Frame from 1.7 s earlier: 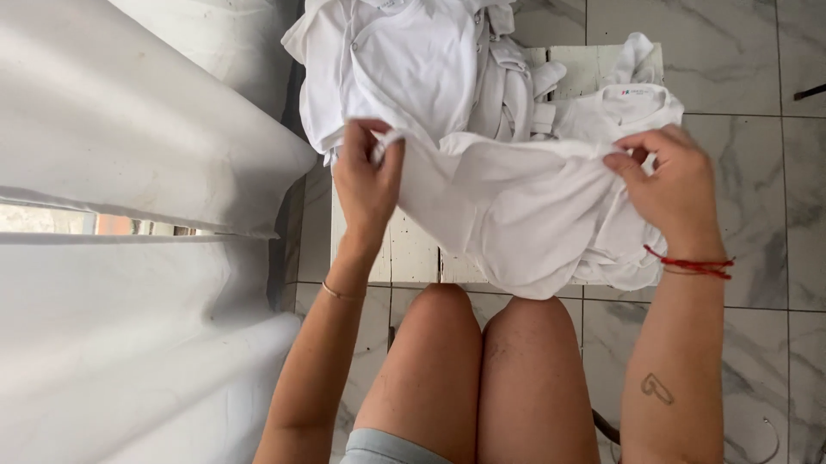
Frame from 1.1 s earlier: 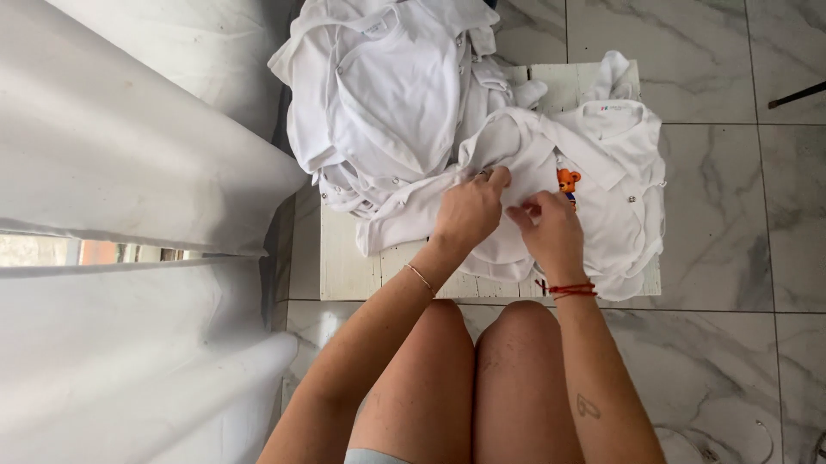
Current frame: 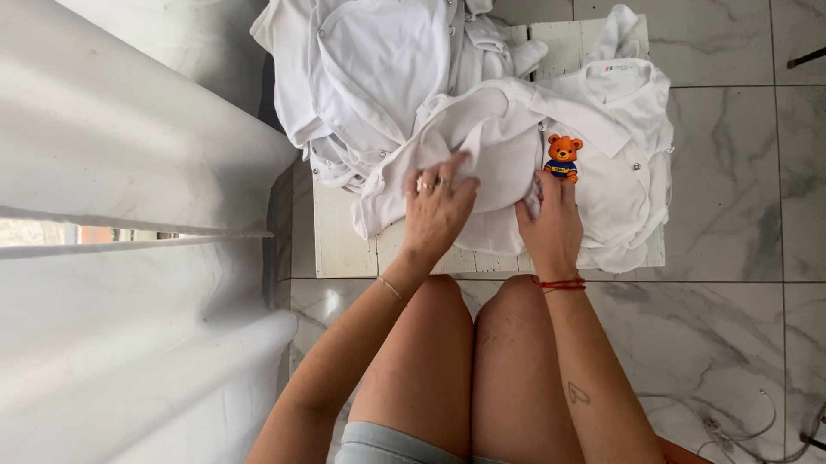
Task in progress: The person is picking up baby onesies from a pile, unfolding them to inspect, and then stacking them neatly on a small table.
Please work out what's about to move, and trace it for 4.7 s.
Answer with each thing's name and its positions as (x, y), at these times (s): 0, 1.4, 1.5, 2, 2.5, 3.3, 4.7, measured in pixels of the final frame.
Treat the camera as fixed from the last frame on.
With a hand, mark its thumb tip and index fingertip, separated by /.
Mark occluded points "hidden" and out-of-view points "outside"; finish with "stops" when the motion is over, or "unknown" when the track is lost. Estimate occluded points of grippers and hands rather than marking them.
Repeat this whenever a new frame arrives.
plain white baby onesie: (484, 161) (471, 178) (470, 175) (472, 173) (470, 174) (472, 181) (472, 182)
left hand: (469, 187)/(469, 184) (473, 192)/(456, 202) (455, 185)/(449, 197) (445, 198)/(463, 209) (443, 220)/(438, 189) (462, 280)/(460, 263) (453, 251)/(457, 253)
right hand: (521, 203)/(539, 171) (536, 217)/(532, 205) (544, 209)/(537, 201) (518, 207)/(512, 205) (533, 219)/(519, 217) (547, 251)/(520, 226) (494, 262)/(495, 246)

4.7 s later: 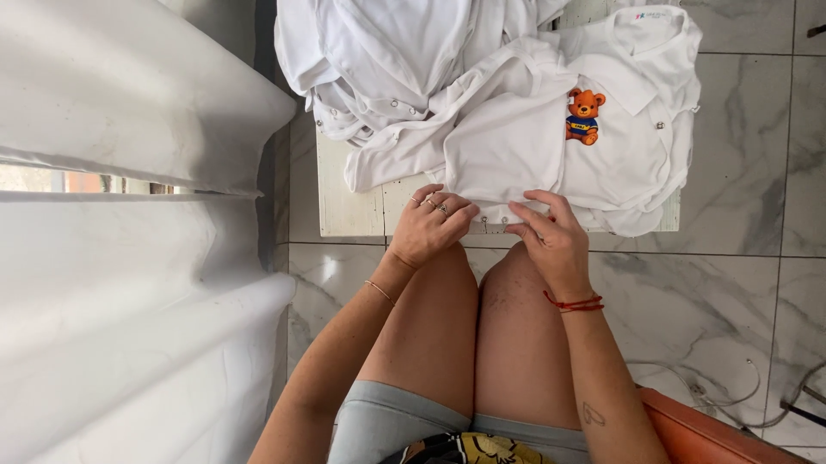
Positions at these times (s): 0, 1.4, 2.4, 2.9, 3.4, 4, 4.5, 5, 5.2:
left hand: (468, 208)/(472, 211) (480, 228)/(479, 211) (483, 222)/(479, 210) (482, 228)/(478, 220) (477, 217)/(476, 214) (465, 217)/(470, 218) stops
right hand: (510, 222)/(513, 204) (569, 187)/(562, 178) (516, 217)/(519, 214) (495, 251)/(499, 223) (499, 218)/(505, 217) (520, 219)/(521, 210) (550, 183)/(558, 183) (490, 232)/(494, 220) (487, 235)/(493, 221)

